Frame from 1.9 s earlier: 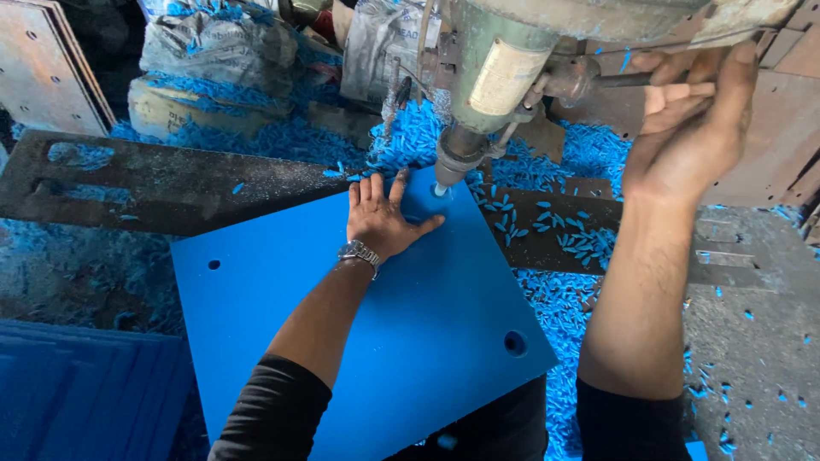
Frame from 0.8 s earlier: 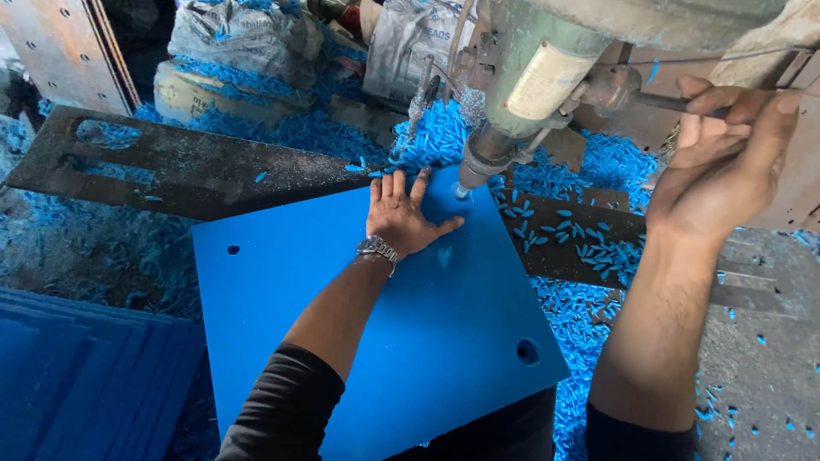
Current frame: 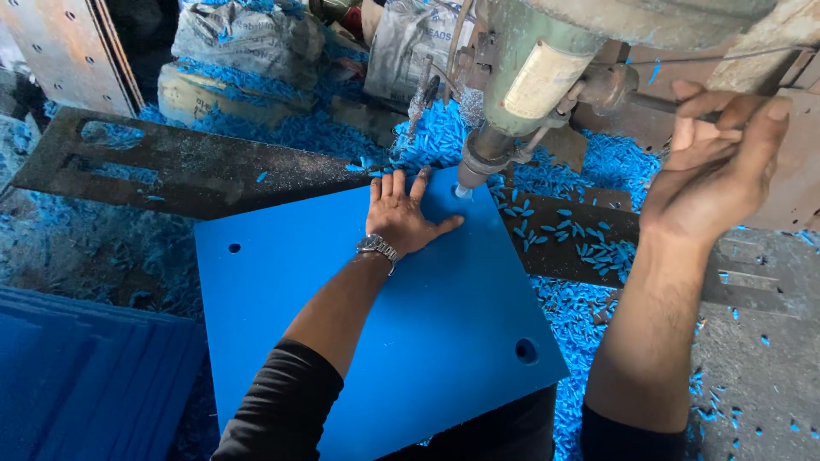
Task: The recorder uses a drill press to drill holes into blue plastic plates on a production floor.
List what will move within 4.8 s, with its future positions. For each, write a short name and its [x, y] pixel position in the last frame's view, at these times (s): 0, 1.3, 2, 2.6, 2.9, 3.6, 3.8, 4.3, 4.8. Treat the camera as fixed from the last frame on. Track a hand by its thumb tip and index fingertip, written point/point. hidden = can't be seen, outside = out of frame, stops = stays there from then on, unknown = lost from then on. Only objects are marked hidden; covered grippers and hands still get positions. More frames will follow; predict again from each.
metal drill press feed handle: [662, 105] [655, 117] [655, 121] [648, 121] [645, 120] [646, 123] [646, 128] [658, 48] [653, 67]
right hand: [777, 122]/[729, 137] [760, 139]/[714, 156] [751, 158]/[704, 173] [748, 157]/[700, 183] [740, 157]/[696, 184] [741, 163]/[690, 190] [735, 151]/[705, 164] [759, 47]/[737, 23] [530, 223]/[528, 218]

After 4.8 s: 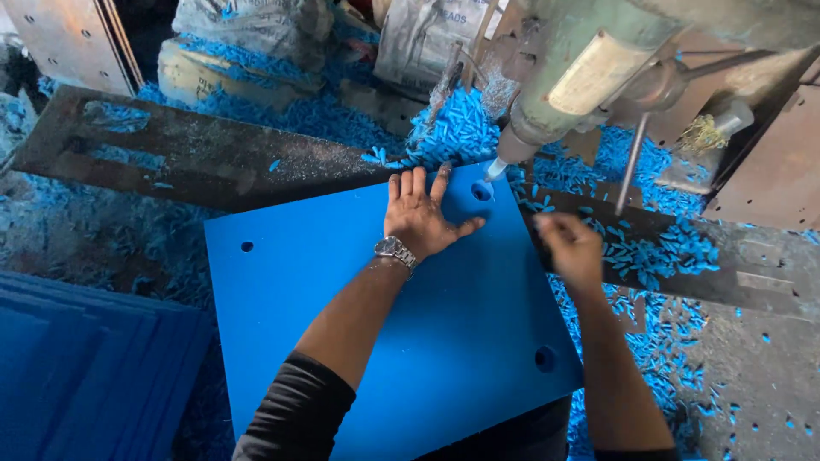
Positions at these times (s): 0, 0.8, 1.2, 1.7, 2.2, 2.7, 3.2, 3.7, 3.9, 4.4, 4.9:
blue plastic plate with corner holes: [389, 315] [384, 352] [381, 352] [380, 351] [380, 352] [383, 355] [383, 356] [384, 360] [386, 361] [383, 361] [341, 309]
left hand: [482, 226]/[443, 167] [481, 268]/[450, 209] [480, 269]/[450, 210] [481, 268]/[450, 212] [480, 269]/[451, 211] [485, 272]/[456, 216] [485, 273]/[457, 217] [484, 273]/[458, 218] [486, 274]/[459, 219] outside [271, 433]/[229, 386]
right hand: [542, 221]/[539, 216] [515, 235]/[518, 231] [500, 249]/[505, 240] [509, 212]/[514, 208] [490, 230]/[497, 223] [522, 220]/[531, 213] [501, 237]/[507, 233] [510, 223]/[501, 212] [503, 227]/[509, 220] [496, 236]/[502, 212] [497, 261]/[511, 243]

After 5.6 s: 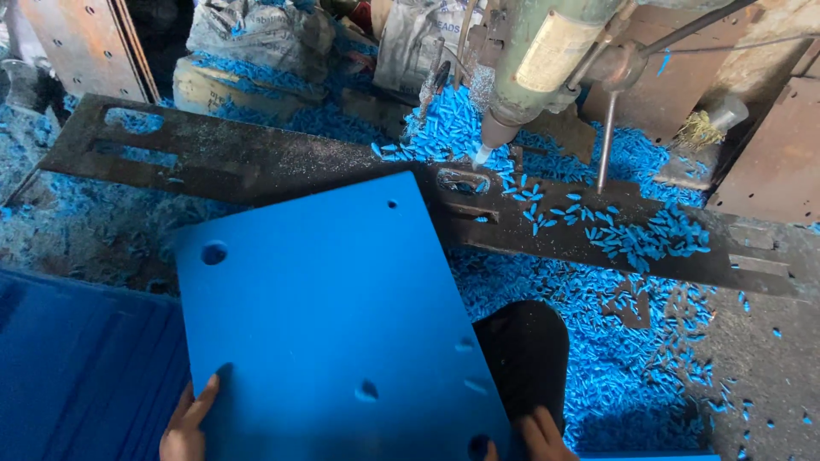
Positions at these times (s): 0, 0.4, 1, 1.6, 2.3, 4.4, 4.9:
blue plastic plate with corner holes: [336, 330] [378, 316] [394, 297] stops
metal drill press feed handle: [678, 35] [678, 35] [678, 35] [678, 35] [670, 83] hidden hidden
left hand: [195, 427]/[217, 386] [257, 342]/[236, 308] [267, 303]/[251, 278] [437, 204]/[407, 159] [451, 205]/[419, 153] [460, 215]/[427, 157] [457, 211]/[425, 157]

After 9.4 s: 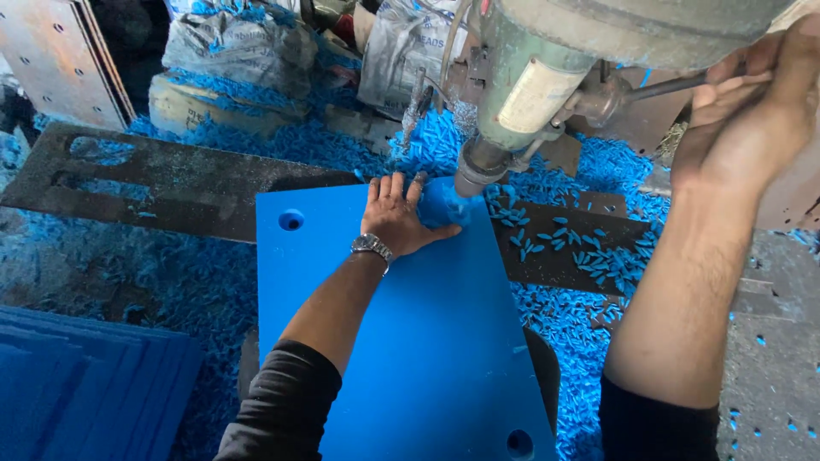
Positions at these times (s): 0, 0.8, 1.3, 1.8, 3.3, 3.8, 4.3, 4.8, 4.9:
metal drill press feed handle: [666, 87] [664, 94] [664, 100] [663, 95] [658, 114] [657, 113] [650, 121] [651, 124] [649, 129]
right hand: [815, 31]/[769, 64] [811, 49]/[758, 79] [809, 63]/[751, 90] [808, 71]/[743, 101] [793, 96]/[735, 123] [786, 108]/[728, 138] [773, 116]/[719, 151] [767, 127]/[713, 161] [770, 126]/[713, 158]

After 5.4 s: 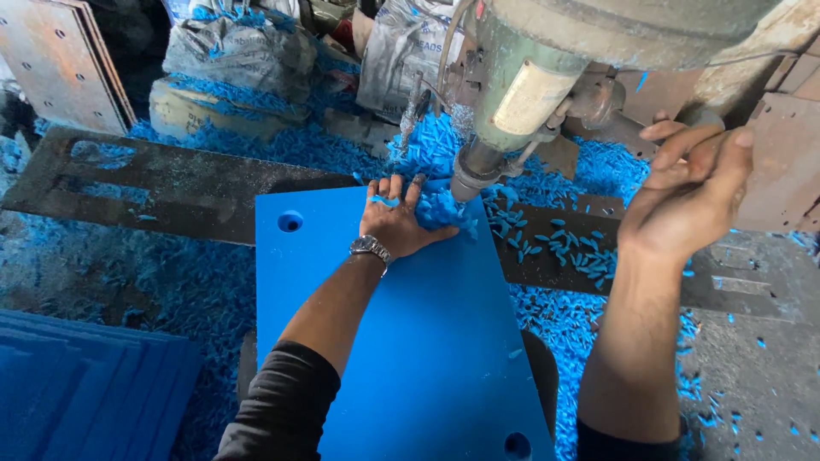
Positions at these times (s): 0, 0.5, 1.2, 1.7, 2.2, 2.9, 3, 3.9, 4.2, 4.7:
blue plastic plate with corner holes: [393, 324] [395, 326] [389, 324] [390, 324] [393, 328] [395, 328] [396, 328] [391, 377] stops
metal drill press feed handle: [644, 132] [636, 134] [639, 129] [639, 140] [637, 142] [650, 90] [635, 82] [651, 77] stops
left hand: [455, 235]/[416, 179] [453, 236]/[415, 180] [452, 232]/[414, 178] [453, 234]/[416, 177] [453, 233]/[416, 175] [453, 236]/[415, 180] [454, 239]/[417, 177] [463, 288]/[431, 224] [464, 289]/[433, 227] [463, 292]/[432, 231]
right hand: [754, 144]/[704, 177] [739, 152]/[693, 185] [743, 154]/[697, 187] [733, 168]/[691, 204] [723, 158]/[694, 190] [751, 47]/[748, 38] [718, 28]/[713, 9] [466, 265]/[467, 236] [456, 248]/[463, 248] [468, 236]/[480, 242]

